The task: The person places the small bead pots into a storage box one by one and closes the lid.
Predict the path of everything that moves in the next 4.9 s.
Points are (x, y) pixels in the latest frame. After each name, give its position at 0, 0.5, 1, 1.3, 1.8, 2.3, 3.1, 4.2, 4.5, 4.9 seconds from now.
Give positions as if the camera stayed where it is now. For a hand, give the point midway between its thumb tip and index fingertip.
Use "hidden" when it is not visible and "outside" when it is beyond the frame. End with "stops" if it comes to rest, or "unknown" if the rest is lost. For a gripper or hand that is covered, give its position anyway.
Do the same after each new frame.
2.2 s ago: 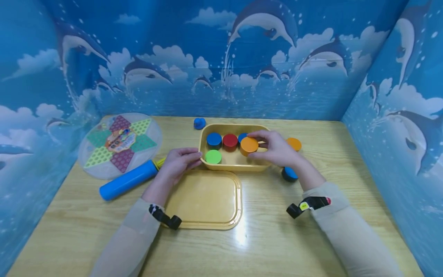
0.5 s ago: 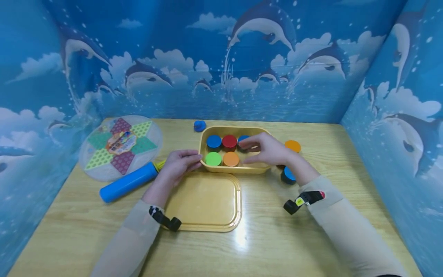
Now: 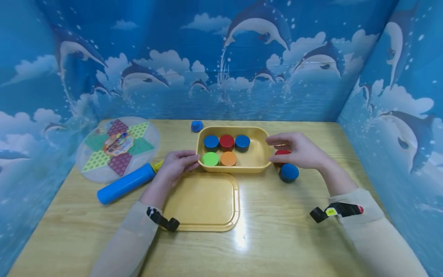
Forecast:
orange bead pot: (289, 146) (289, 146) (289, 146) (289, 147) (292, 145) (289, 138) (256, 146) (244, 159) stops
right hand: (268, 150) (290, 146) (292, 145) (290, 146) (291, 144) (287, 137) (254, 146) (243, 158) (244, 157) (256, 151)

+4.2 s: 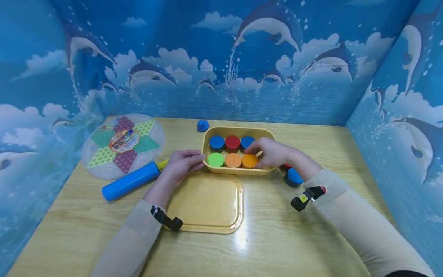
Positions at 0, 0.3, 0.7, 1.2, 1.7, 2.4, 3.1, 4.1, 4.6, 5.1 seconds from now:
red bead pot: (285, 167) (285, 167) (285, 167) (285, 167) (290, 161) (291, 158) (290, 142) (265, 139) (262, 145) (262, 146)
right hand: (249, 160) (250, 159) (263, 153) (288, 151) (288, 156) (287, 155) (286, 140) (260, 140) (258, 146) (258, 147)

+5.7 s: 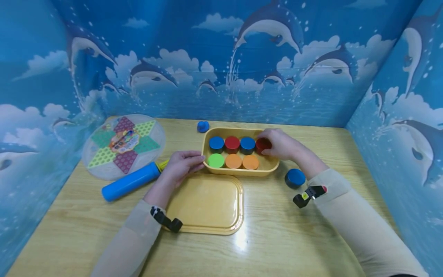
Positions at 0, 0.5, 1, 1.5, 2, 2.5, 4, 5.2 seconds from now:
blue bead pot: (295, 178) (295, 178) (295, 178) (295, 178) (296, 174) (294, 160) (266, 156) (264, 163)
right hand: (259, 146) (273, 146) (292, 160) (292, 176) (292, 174) (290, 160) (261, 158) (259, 162)

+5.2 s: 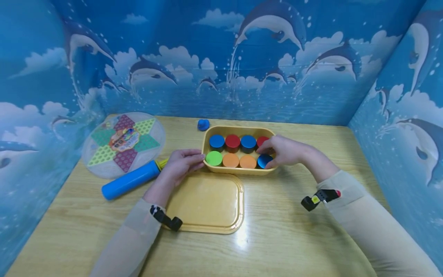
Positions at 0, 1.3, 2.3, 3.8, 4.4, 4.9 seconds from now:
yellow storage box lid: (204, 202) (204, 202) (204, 202) (201, 202) (211, 174) (225, 153)
left hand: (203, 154) (181, 133) (159, 179) (158, 192) (164, 164) (178, 145)
right hand: (260, 161) (282, 147) (254, 186) (245, 195) (258, 166) (268, 146)

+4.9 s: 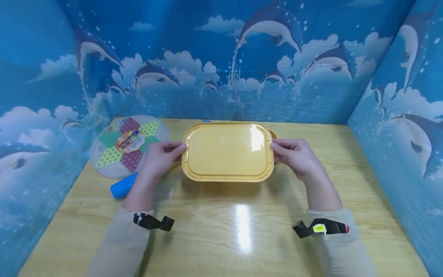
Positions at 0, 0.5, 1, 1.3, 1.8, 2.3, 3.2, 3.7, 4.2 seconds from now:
yellow storage box lid: (228, 152) (237, 146) (244, 133) (246, 127) (246, 128) (248, 127) (247, 137) (246, 138) (243, 141)
left hand: (183, 145) (193, 136) (198, 124) (197, 123) (187, 135) (196, 135) (211, 144) stops
right hand: (270, 144) (281, 142) (286, 132) (296, 120) (294, 120) (291, 123) (281, 143) (277, 144) (271, 147)

